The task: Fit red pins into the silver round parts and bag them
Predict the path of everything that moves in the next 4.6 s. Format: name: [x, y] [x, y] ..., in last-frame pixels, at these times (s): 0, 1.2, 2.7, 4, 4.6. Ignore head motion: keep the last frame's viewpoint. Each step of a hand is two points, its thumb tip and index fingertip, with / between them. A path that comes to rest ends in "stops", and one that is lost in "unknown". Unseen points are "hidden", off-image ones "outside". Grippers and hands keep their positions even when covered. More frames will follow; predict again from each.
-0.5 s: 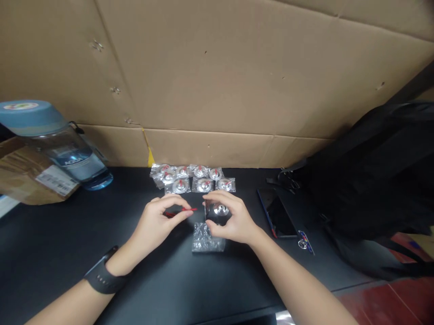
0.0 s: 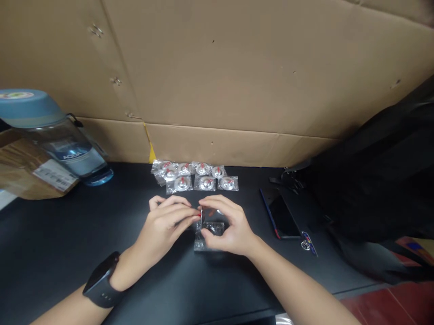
silver round metal part: [203, 217] [201, 213] [201, 198] stops
silver round metal part: [227, 207] [227, 207] [223, 210] [197, 217] [200, 218]
small red pin: [197, 216] [195, 214] [201, 197] stops
small red pin: hidden hidden [177, 211] [191, 218] [197, 216]
left hand: [196, 215]/[199, 216] [191, 210]/[195, 212] [177, 208]/[174, 211] [193, 216]/[199, 216] [192, 212]/[198, 209]
right hand: [205, 232]/[200, 204] [205, 216]/[201, 215] [222, 218]/[217, 203] [194, 237]/[200, 210] [205, 216]/[204, 220]

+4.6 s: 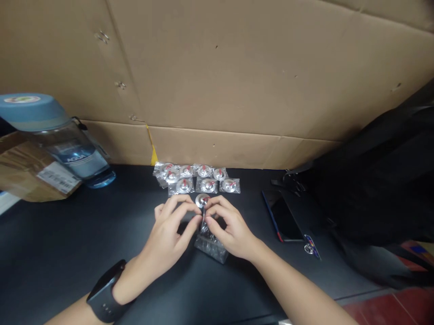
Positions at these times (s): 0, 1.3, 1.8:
silver round metal part: [203, 200] [207, 206] [206, 211]
silver round metal part: [203, 221] [195, 216] [198, 214]
small red pin: [204, 200] [208, 205] [208, 210]
small red pin: [199, 219] [196, 217] [192, 207]
right hand: [207, 219]/[206, 223] [211, 204]/[209, 206] [211, 210]/[210, 212]

